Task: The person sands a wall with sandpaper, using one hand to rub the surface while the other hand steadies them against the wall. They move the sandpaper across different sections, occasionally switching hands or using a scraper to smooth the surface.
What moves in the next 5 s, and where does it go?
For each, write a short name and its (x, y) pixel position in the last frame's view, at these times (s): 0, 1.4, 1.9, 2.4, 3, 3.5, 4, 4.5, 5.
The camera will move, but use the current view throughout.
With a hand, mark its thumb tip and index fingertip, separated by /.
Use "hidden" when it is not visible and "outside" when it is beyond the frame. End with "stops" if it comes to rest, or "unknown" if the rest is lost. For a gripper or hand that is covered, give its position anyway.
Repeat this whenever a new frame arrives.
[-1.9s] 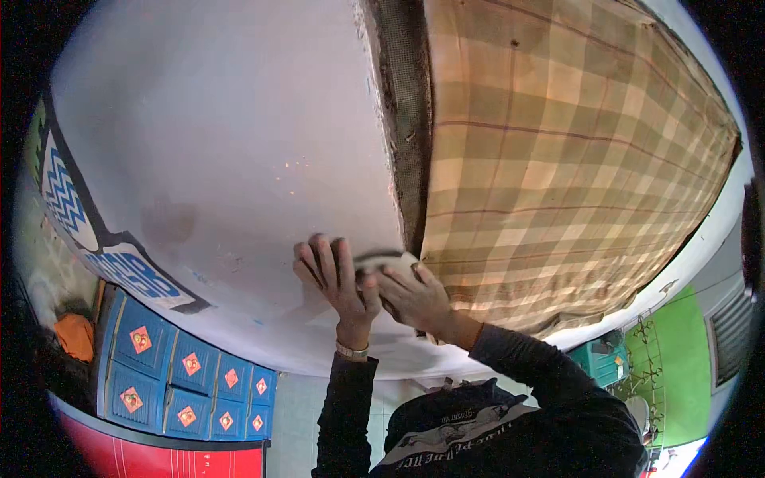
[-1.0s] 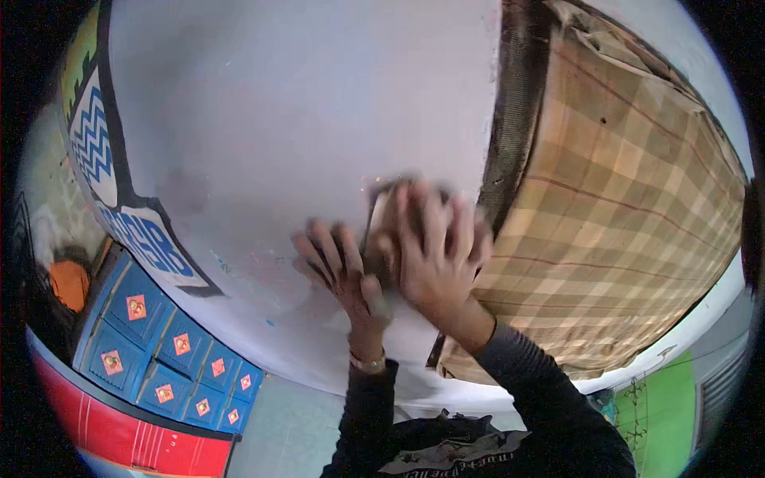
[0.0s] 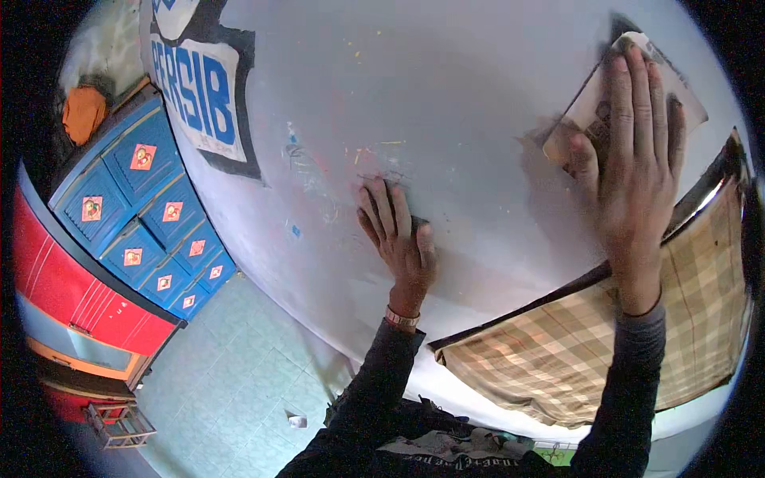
sheet of sandpaper: (622, 110) (587, 212) (528, 267) (581, 215) (554, 239) (596, 198) (655, 140) (675, 55) (641, 5)
right hand: (563, 140)/(583, 72) (539, 214)/(582, 173) (498, 287)/(509, 250) (556, 254)/(568, 203) (557, 273)/(545, 236) (573, 243)/(571, 188) (633, 186)/(647, 113) (642, 89)/(648, 27) (608, 48)/outside

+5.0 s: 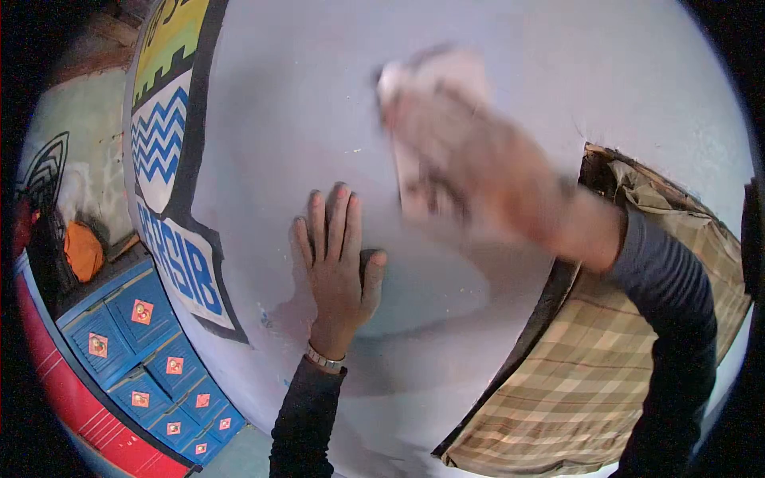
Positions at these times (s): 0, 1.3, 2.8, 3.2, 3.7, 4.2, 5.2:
sheet of sandpaper: (436, 129) (329, 122) (299, 65) (300, 35) (284, 64) (258, 82) (235, 48)
left hand: (392, 252)/(347, 193) (379, 247)/(323, 194) unknown
right hand: (420, 195)/(390, 126) (341, 172)/(296, 124) (291, 88)/(271, 53) (281, 85)/(263, 50) (274, 100)/(262, 61) (261, 105)/(238, 76) (223, 84)/(216, 52)

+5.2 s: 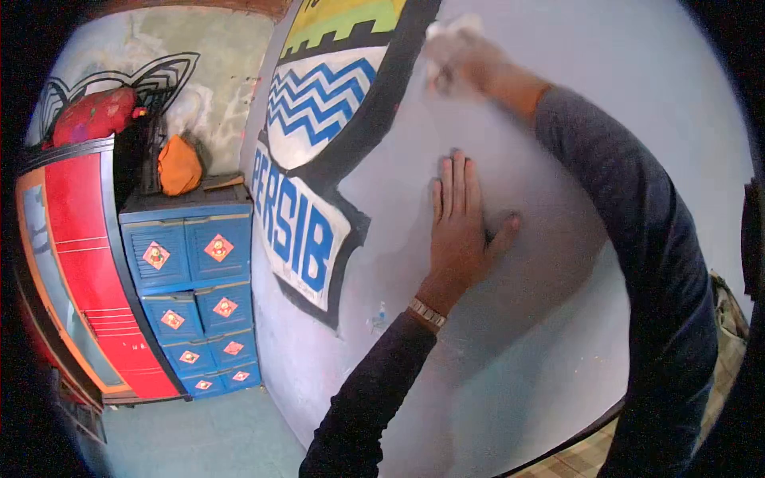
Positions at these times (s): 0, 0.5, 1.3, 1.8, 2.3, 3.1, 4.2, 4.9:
sheet of sandpaper: (452, 50) (447, 65) (440, 63) (451, 82) (566, 109) hidden hidden hidden
left hand: (515, 216)/(466, 157) (491, 181)/(441, 134) (483, 170)/(432, 129) (484, 170)/(427, 126) (536, 210)/(498, 130) (664, 303)/(666, 198) unknown
right hand: (432, 80)/(428, 45) (442, 82)/(430, 46) (437, 63)/(426, 40) (430, 112)/(410, 84) (551, 139)/(536, 95) (730, 269)/(743, 219) unknown

